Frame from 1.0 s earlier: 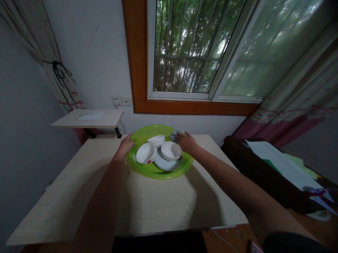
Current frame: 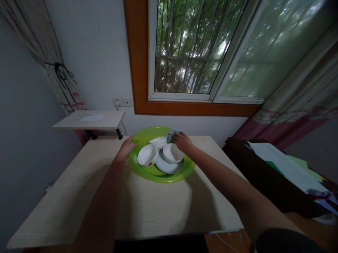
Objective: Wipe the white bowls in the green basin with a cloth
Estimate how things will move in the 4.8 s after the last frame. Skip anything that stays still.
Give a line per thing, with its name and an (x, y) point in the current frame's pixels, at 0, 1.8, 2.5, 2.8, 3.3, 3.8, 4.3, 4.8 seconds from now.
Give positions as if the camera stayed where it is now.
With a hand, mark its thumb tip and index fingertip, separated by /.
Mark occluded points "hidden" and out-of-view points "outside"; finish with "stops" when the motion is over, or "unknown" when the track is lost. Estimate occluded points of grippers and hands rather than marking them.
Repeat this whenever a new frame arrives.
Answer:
grey-blue cloth: (173, 136) (146, 136) (141, 139) (138, 144) (143, 138) (140, 152) (153, 171) (174, 170)
left hand: (137, 147)/(140, 136) (139, 145)/(141, 137) (135, 135)/(140, 139) (134, 135)/(139, 139) unknown
right hand: (176, 142)/(172, 140) (143, 145)/(137, 142) (142, 146)/(137, 139) (140, 147)/(137, 140) (141, 145)/(138, 137) (143, 162)/(134, 156) (161, 174)/(161, 179) (179, 165)/(185, 168)

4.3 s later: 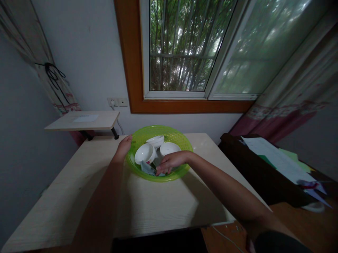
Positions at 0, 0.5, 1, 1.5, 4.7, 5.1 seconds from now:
grey-blue cloth: (148, 169) (170, 168) (181, 152) (170, 138) (170, 137) (177, 138)
right hand: (157, 172)/(157, 177) (175, 162)/(180, 165) (182, 146)/(180, 147) (176, 143)/(173, 144) (174, 142)/(172, 143) (178, 145)/(178, 145)

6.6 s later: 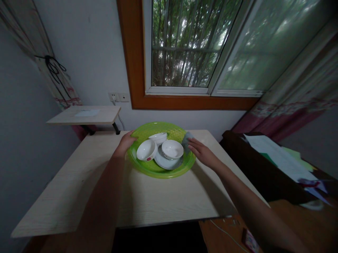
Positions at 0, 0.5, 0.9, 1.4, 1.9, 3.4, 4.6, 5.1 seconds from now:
grey-blue cloth: (187, 139) (184, 135) (190, 140) (184, 138) (180, 134) (184, 135) stops
white bowl with red flower: (147, 150) (147, 150) (147, 150) (147, 150) (147, 150) (155, 155) (167, 157) (167, 156)
white bowl: (158, 138) (158, 138) (158, 138) (158, 138) (158, 138) (153, 138) (150, 144) (150, 144)
white bowl stacked on a plate: (172, 150) (172, 150) (172, 150) (172, 150) (172, 150) (171, 141) (167, 138) (166, 137)
right hand: (189, 147)/(185, 144) (190, 136)/(185, 135) (194, 146)/(190, 144) (189, 141)/(189, 137) (186, 137)/(185, 134) (190, 138)/(187, 136) (192, 138)/(188, 134) (189, 138)/(185, 136)

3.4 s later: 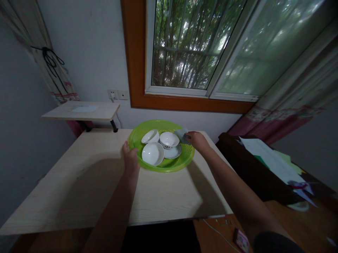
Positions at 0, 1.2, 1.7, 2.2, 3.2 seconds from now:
white bowl with red flower: (153, 154) (164, 156) (164, 156) (172, 153) (174, 152)
white bowl: (151, 136) (148, 143) (148, 143) (150, 147) (152, 151)
white bowl stacked on a plate: (169, 141) (164, 137) (164, 137) (160, 135) (158, 136)
left hand: (137, 148)/(127, 139) (138, 145)/(129, 136) (139, 139)/(137, 128) (141, 148)/(130, 137) (139, 143)/(138, 133)

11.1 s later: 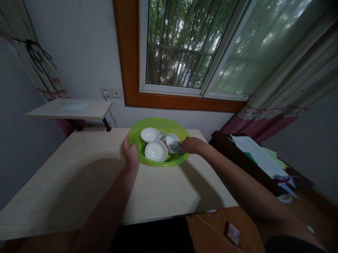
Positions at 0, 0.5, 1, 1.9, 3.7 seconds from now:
grey-blue cloth: (177, 147) (178, 143) (179, 142) (179, 141) (169, 151)
white bowl with red flower: (172, 143) (172, 139) (170, 136) (168, 135) (165, 136)
white bowl: (156, 151) (159, 151) (164, 151) (167, 151) (171, 158)
white bowl stacked on a plate: (150, 136) (149, 137) (148, 140) (148, 143) (149, 148)
left hand: (137, 145)/(129, 135) (135, 138)/(131, 131) (137, 144)/(136, 139) (136, 138)/(134, 127) (135, 145)/(127, 133)
right hand: (180, 149)/(184, 149) (180, 146)/(184, 147) (181, 146)/(183, 146) (180, 146)/(185, 146) (168, 150)/(168, 150)

